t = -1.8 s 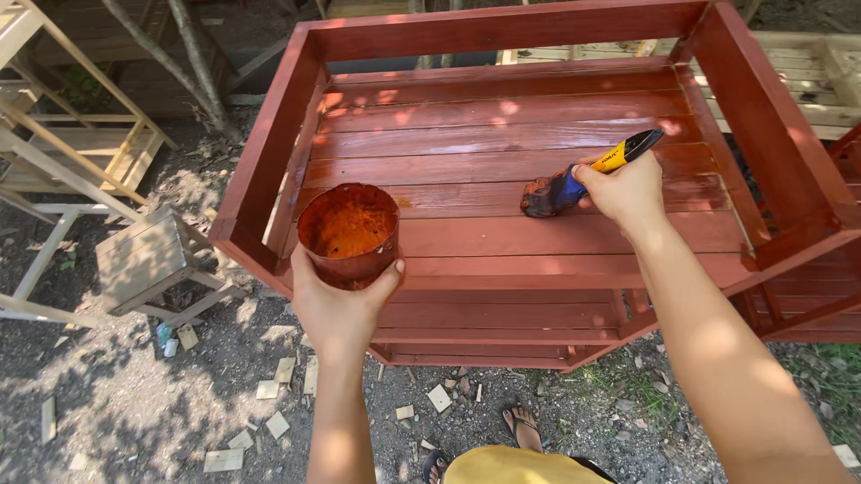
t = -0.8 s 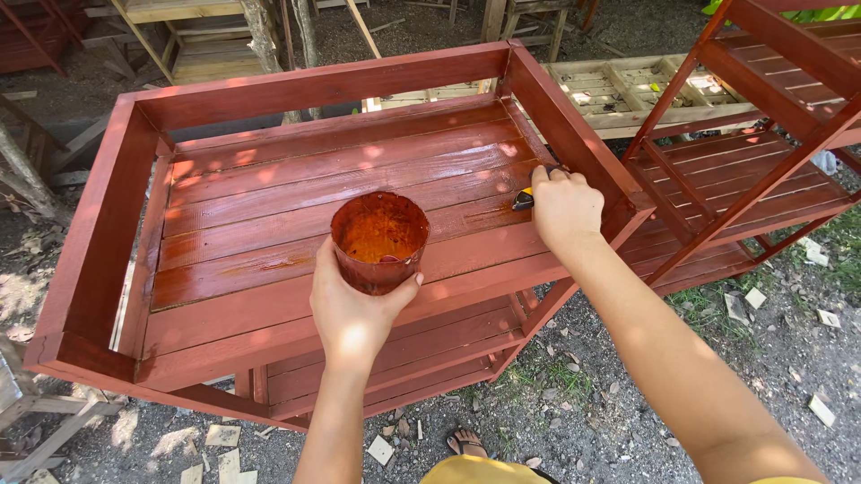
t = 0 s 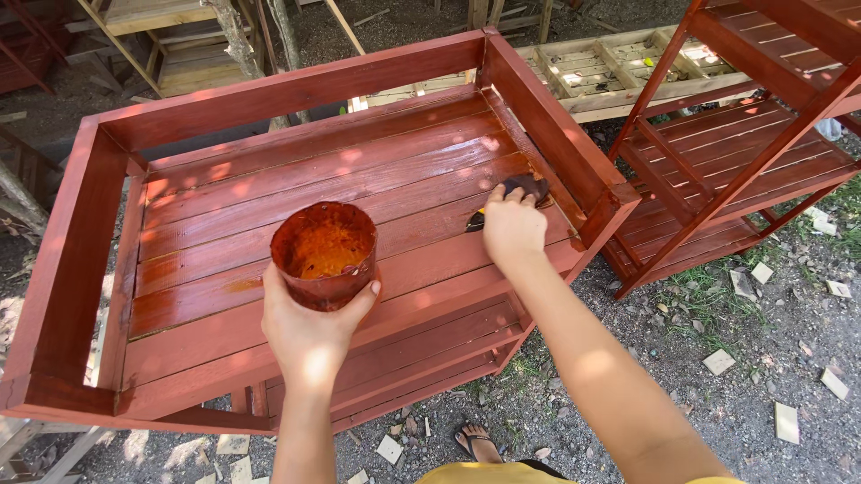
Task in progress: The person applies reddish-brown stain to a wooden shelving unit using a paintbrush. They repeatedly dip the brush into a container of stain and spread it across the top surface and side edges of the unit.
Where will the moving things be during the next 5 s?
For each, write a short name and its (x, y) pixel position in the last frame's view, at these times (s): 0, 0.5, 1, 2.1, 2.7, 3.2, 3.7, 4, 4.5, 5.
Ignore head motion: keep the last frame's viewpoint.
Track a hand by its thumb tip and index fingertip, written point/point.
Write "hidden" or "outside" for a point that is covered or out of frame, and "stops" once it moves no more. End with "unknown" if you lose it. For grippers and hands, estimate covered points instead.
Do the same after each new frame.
red-stained plastic cup: (324, 255) (281, 278) (183, 352) (188, 355) (184, 387) (204, 361) (219, 373) (197, 381) (156, 420) (121, 445)
yellow and blue paintbrush: (503, 204) (482, 243) (425, 270) (424, 235) (293, 255) (446, 199) (522, 174) (397, 222) (218, 282) (216, 258)
left hand: (375, 281)/(302, 245) (337, 306)/(257, 272) (257, 366)/(155, 346) (261, 364)/(159, 352) (258, 386)/(148, 385) (277, 365)/(170, 362) (291, 374)/(183, 377) (270, 384)/(164, 388) (237, 407)/(127, 424) (203, 425)/(88, 448)
right hand: (501, 215)/(507, 186) (472, 259)/(482, 229) (415, 284)/(414, 250) (424, 255)/(407, 241) (283, 278)/(266, 263) (444, 214)/(429, 205) (505, 174)/(531, 174) (385, 223)/(408, 222) (198, 281)/(230, 284) (199, 248)/(209, 249)

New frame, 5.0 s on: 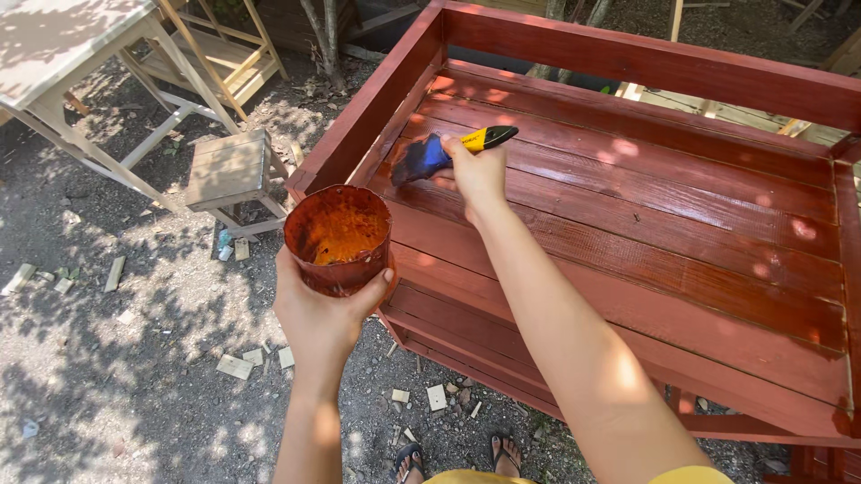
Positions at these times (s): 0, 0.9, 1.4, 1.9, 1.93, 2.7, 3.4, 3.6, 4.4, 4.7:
red-stained plastic cup: (339, 241) (377, 234) (511, 252) (585, 301) (587, 304) (533, 297) (318, 300) (322, 301) (372, 275) (289, 285)
yellow and blue paintbrush: (453, 151) (556, 205) (807, 289) (857, 295) outside (583, 266) (411, 186) (430, 200) (597, 258) (428, 194)
left hand: (388, 269)/(322, 227) (417, 271)/(359, 220) (538, 307)/(498, 231) (602, 366)/(563, 257) (601, 368)/(563, 259) (536, 358)/(494, 251) (347, 338)/(288, 283) (346, 340)/(294, 280) (403, 313)/(356, 259) (334, 315)/(275, 279)
right hand: (449, 136)/(452, 141) (552, 195)/(563, 203) (796, 280)/(805, 299) (846, 309)/outside (860, 306)/outside (543, 273)/(566, 266) (403, 173)/(407, 181) (422, 187)/(426, 193) (585, 251)/(600, 262) (414, 187)/(433, 191)

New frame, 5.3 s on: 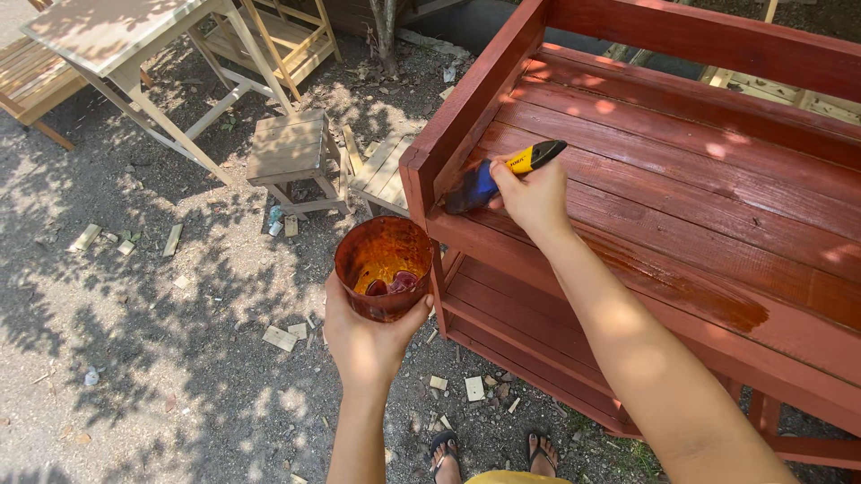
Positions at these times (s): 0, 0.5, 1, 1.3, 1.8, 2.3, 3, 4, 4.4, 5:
red-stained plastic cup: (385, 268) (405, 256) (426, 248) (445, 242) (473, 218) (508, 223) (583, 196) (513, 220) (505, 217) (815, 243)
yellow and blue paintbrush: (502, 173) (522, 171) (526, 144) (545, 139) (628, 181) (603, 165) outside (639, 209) (625, 213) outside
left hand: (429, 297)/(360, 258) (449, 287)/(381, 244) (473, 279)/(405, 234) (489, 273)/(422, 228) (525, 253)/(450, 205) (559, 263)/(487, 212) (633, 239)/(566, 179) (565, 255)/(488, 211) (557, 254)/(481, 208) (853, 307)/(789, 210)
right hand: (495, 160)/(495, 163) (512, 162)/(515, 162) (517, 138)/(522, 142) (540, 133)/(547, 149) (626, 170)/(625, 182) (602, 149)/(596, 155) outside (636, 197)/(634, 196) (622, 202)/(622, 198) outside

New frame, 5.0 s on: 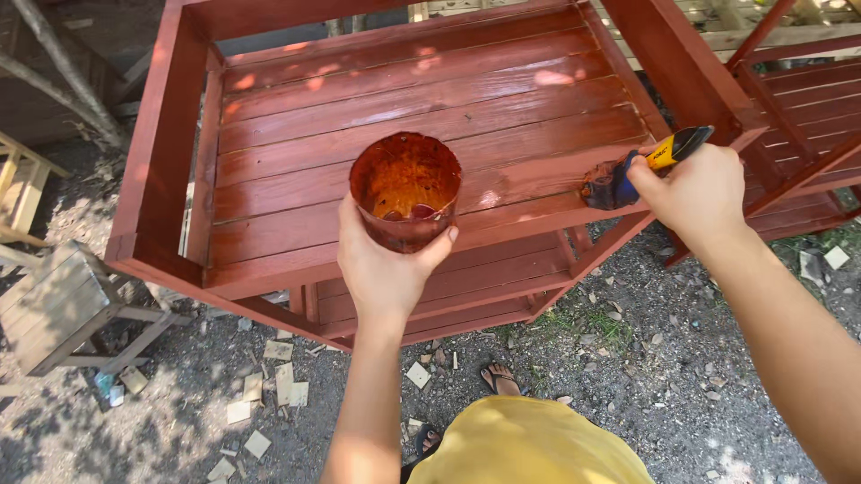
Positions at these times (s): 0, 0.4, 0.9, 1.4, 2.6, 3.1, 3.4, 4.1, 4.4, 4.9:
red-stained plastic cup: (405, 192) (579, 199) (668, 197) (555, 169) (519, 144) (519, 151) (514, 154) (496, 171) (442, 193) (427, 187)
yellow and blue paintbrush: (643, 168) (855, 139) (763, 174) (704, 189) (658, 168) (650, 220) (686, 217) (658, 217) (566, 229) (696, 142)
left hand: (452, 226)/(376, 176) (588, 256)/(536, 163) (672, 270)/(611, 155) (576, 223)/(513, 142) (558, 189)/(496, 130) (560, 197)/(499, 137) (557, 202)/(494, 143) (542, 215)/(475, 155) (495, 231)/(421, 176) (480, 226)/(401, 172)
right hand: (635, 162)/(650, 158) (817, 131)/(807, 121) (726, 192)/(725, 170) (694, 204)/(704, 168) (639, 177)/(651, 149) (637, 226)/(647, 195) (670, 226)/(686, 199) (651, 225)/(664, 195) (557, 240)/(562, 211) (684, 136)/(692, 126)

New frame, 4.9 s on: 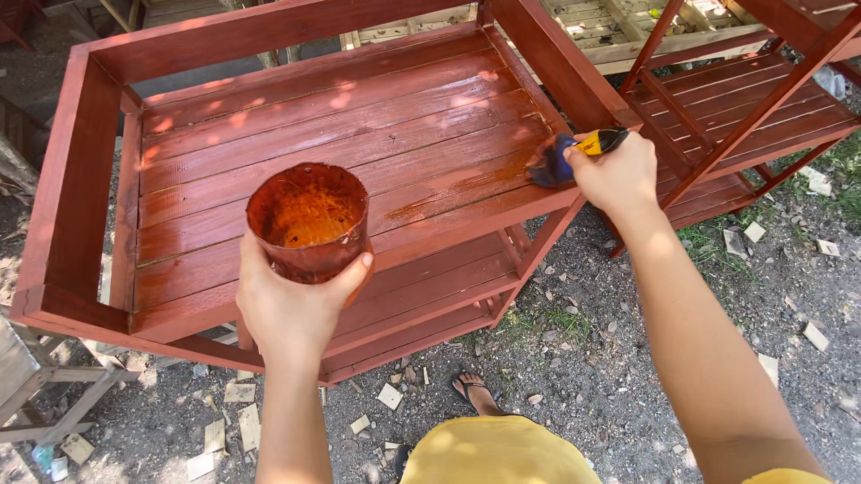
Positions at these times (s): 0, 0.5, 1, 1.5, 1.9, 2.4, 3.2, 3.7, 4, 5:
red-stained plastic cup: (309, 223) (311, 208) (250, 244) (255, 227) (165, 315) (127, 346) (138, 323) (90, 356) (129, 330) (246, 228)
yellow and blue paintbrush: (574, 156) (538, 140) (355, 170) (555, 112) (289, 192) (219, 194) (307, 196) (301, 207) (202, 226) (526, 182)
left hand: (365, 255)/(284, 211) (370, 237)/(293, 199) (314, 260)/(228, 237) (315, 246)/(233, 220) (239, 322)/(138, 311) (198, 348)/(90, 357) (204, 327)/(120, 328) (157, 348)/(69, 363) (190, 332)/(108, 334) (303, 247)/(230, 221)
right hand: (563, 152)/(570, 141) (526, 141)/(532, 135) (345, 170)/(355, 163) (547, 116)/(567, 116) (282, 194)/(297, 193) (205, 184)/(214, 190) (295, 191)/(303, 198) (286, 205)/(286, 201) (198, 218)/(206, 211) (518, 185)/(518, 164)

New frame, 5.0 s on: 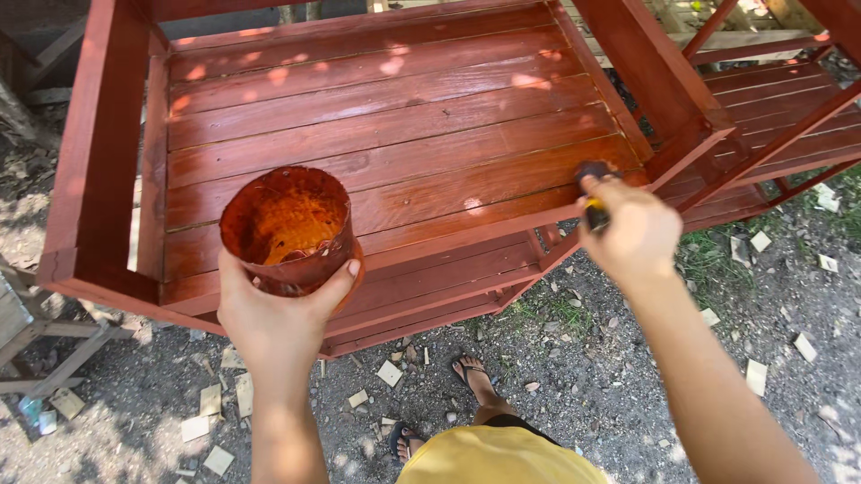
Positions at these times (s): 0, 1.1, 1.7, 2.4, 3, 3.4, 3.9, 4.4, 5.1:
red-stained plastic cup: (289, 233) (428, 112) (460, 92) (414, 92) (236, 69) (268, 36) outside outside outside
yellow and blue paintbrush: (595, 199) (623, 168) (610, 164) (574, 138) (531, 21) outside (466, 14) outside (176, 55)
left hand: (354, 259)/(271, 223) (476, 159)/(408, 90) (504, 136)/(445, 73) (463, 129)/(394, 73) (316, 91)/(199, 51) (342, 62)/(238, 27) (340, 3)/outside outside (95, 21)/outside
right hand: (584, 201)/(588, 177) (606, 173)/(611, 149) (594, 167)/(603, 145) (560, 135)/(565, 115) (514, 18)/(515, 11) outside outside outside (158, 54)/(169, 58)

